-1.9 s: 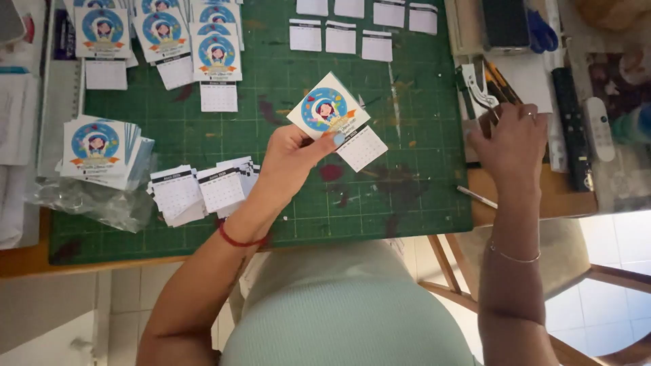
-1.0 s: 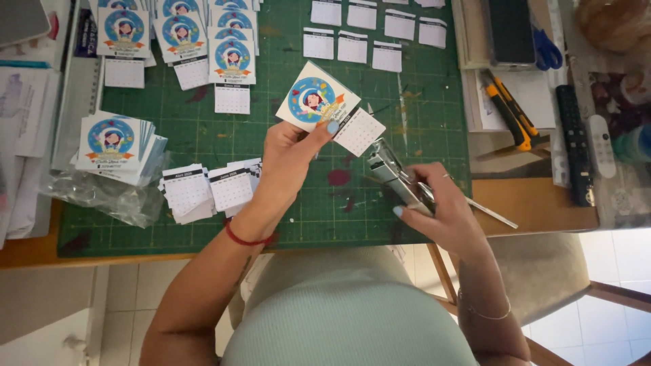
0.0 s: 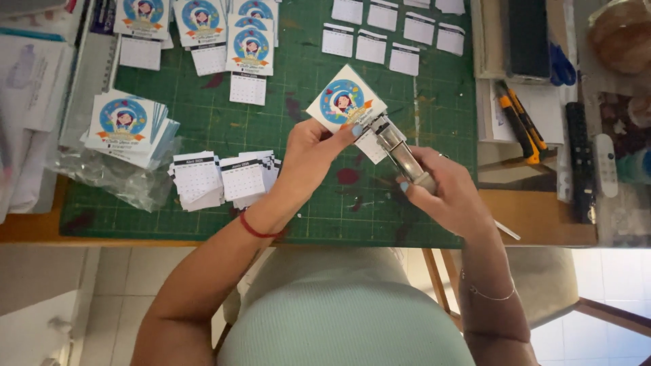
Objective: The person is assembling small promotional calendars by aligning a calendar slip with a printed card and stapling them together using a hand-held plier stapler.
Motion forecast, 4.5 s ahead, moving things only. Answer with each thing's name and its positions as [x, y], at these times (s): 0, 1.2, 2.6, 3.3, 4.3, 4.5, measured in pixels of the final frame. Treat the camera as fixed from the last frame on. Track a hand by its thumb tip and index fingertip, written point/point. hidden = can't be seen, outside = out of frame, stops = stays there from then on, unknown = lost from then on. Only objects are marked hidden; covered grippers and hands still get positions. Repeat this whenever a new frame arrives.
printed card with calendar slip: [352, 111] [351, 107] [354, 106] [376, 79] [327, 51] [317, 46]
metal plier stapler: [404, 158] [396, 145] [394, 150] [396, 129] [390, 124] [398, 121]
left hand: [358, 126]/[357, 140] [356, 130]/[355, 146] [348, 126]/[354, 148] [419, 163]/[401, 141] [326, 72]/[323, 71] [308, 64]/[311, 56]
right hand: [406, 186]/[402, 154] [392, 168]/[398, 161] [392, 169]/[393, 163] [384, 152]/[392, 150] [376, 147]/[389, 126] [381, 149]/[391, 138]

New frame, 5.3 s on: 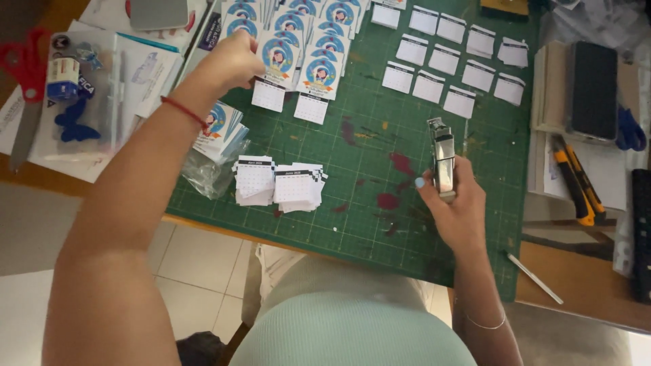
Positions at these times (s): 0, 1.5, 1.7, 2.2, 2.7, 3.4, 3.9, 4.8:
metal plier stapler: [444, 158] [439, 159] [438, 161] [434, 162] [511, 172] [507, 177] [526, 191] [526, 191]
small stack of printed cards: [216, 126] [202, 97] [245, 80] [310, 120] [312, 114] stops
printed card with blue logo: hidden hidden hidden [305, 109] [325, 101] [366, 163] stops
slim silver craft knife: [535, 279] [535, 279] [535, 279] [535, 279] [535, 279] [535, 279] [526, 266] [540, 132]
left hand: [260, 70]/[256, 60] [198, 96]/[201, 90] [237, 74]/[240, 73] [306, 107]/[306, 91] [320, 97]/[324, 87] [365, 152]/[365, 145] [366, 145]/[368, 133] [389, 140]/[387, 127]
right hand: [423, 183]/[434, 171] [423, 183]/[437, 168] [421, 184]/[435, 169] [416, 189]/[433, 162] [496, 197]/[520, 171] [497, 203]/[517, 189] [514, 269]/[520, 250] [529, 145]/[521, 131]

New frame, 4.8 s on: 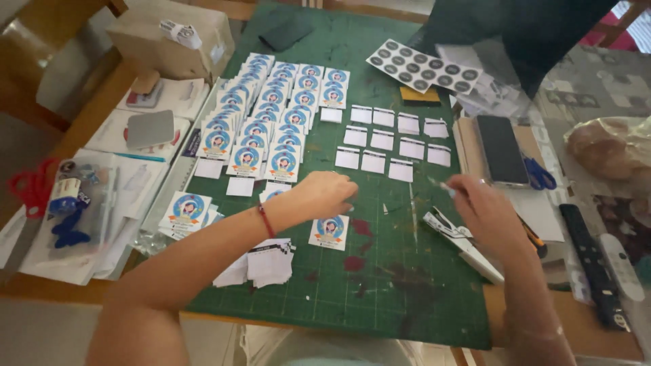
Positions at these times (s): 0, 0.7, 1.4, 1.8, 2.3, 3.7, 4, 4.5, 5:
slim silver craft knife: [448, 188] [416, 186] [439, 174] [433, 179] [429, 176] hidden [412, 304] [403, 299] [389, 312]
small white calendar pad: [401, 170] [401, 170] [401, 170] [401, 170] [404, 166] [399, 261] [388, 279] [382, 278] [375, 275]
left hand: [347, 209]/[345, 199] [392, 185]/[395, 180] [379, 181]/[383, 171] [378, 183]/[392, 175] [393, 183]/[396, 171] [382, 269]/[376, 228] [373, 282]/[372, 282] [372, 279]/[375, 274] [369, 279]/[367, 277]
right hand: [455, 198]/[447, 188] [414, 191]/[413, 181] [448, 179]/[440, 174] [440, 184]/[432, 178] [435, 182]/[426, 175] [420, 267]/[412, 256] [406, 287]/[401, 279] [397, 286]/[393, 281] [393, 286]/[377, 271]

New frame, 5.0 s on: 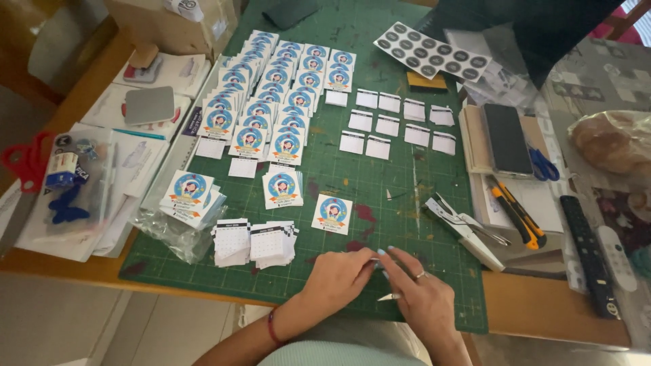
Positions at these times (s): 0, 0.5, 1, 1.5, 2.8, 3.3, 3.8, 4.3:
slim silver craft knife: [394, 297] [403, 288] [399, 283] [397, 285] [408, 292] [439, 283] [472, 274] [452, 266]
right hand: [395, 272]/[380, 257] [402, 277]/[402, 249] [400, 272]/[394, 263] [396, 273]/[391, 264] [403, 271]/[393, 265] [408, 272]/[421, 250] [431, 266]/[426, 252] [394, 270]/[389, 258]

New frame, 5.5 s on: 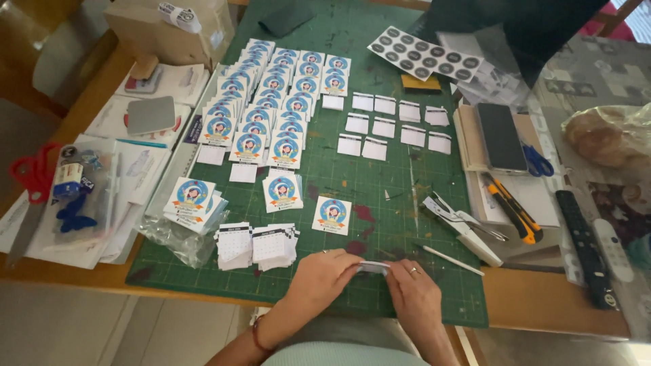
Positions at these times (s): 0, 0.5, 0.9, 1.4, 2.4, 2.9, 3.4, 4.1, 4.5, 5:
printed card with blue logo: [332, 216] [332, 216] [332, 216] [332, 216] [332, 216] [332, 216] [332, 216] [331, 219] [359, 225] [381, 244]
small white calendar pad: [373, 266] [374, 268] [380, 248] [380, 252] [372, 263] [370, 266] [380, 263] [381, 264] [380, 264] [374, 264]
left hand: [356, 267]/[361, 264] [356, 268]/[363, 265] [364, 249]/[363, 248] [362, 253]/[364, 254] [354, 264]/[358, 264] [353, 267]/[354, 267] [352, 252]/[353, 249] [311, 225]/[324, 196] [335, 221]/[352, 213] [367, 249]/[373, 238]
right hand: [389, 271]/[381, 265] [391, 273]/[381, 265] [393, 259]/[391, 256] [395, 257]/[395, 257] [388, 268]/[384, 269] [384, 268]/[381, 266] [397, 270]/[396, 272] [396, 270]/[395, 273] [396, 271]/[393, 271] [392, 269]/[391, 267]

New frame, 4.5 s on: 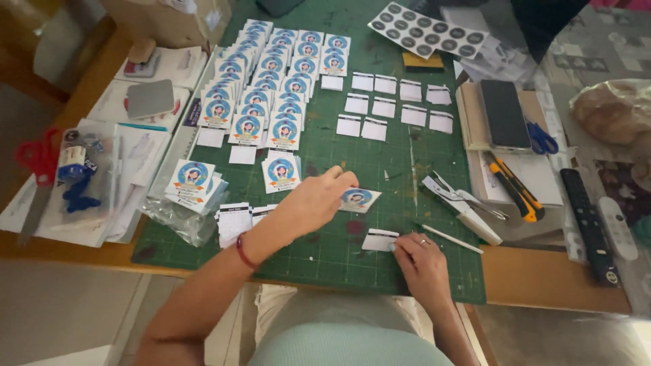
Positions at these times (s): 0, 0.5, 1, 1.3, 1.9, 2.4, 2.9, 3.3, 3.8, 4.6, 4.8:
printed card with blue logo: [358, 200] [380, 217] [378, 206] [376, 206] [379, 211] [374, 202] [364, 180] stops
small white calendar pad: [380, 240] [375, 240] [372, 232] [370, 233] [372, 239] [378, 232] [377, 215] stops
left hand: [335, 198]/[352, 189] [366, 223]/[372, 213] [364, 213]/[366, 207] [361, 213]/[363, 207] [363, 215]/[365, 212] [371, 214]/[374, 216] [367, 199]/[367, 197] [371, 199]/[370, 198] [366, 200]/[367, 203] stops
right hand: [397, 247]/[394, 247] [392, 244]/[391, 243] [390, 237]/[389, 243] [387, 239]/[388, 242] [383, 232]/[380, 237] [392, 226]/[399, 235] [384, 213]/[378, 220] [382, 214]/[377, 220] [381, 214]/[374, 215] [389, 211]/[384, 216] [389, 212]/[383, 216]

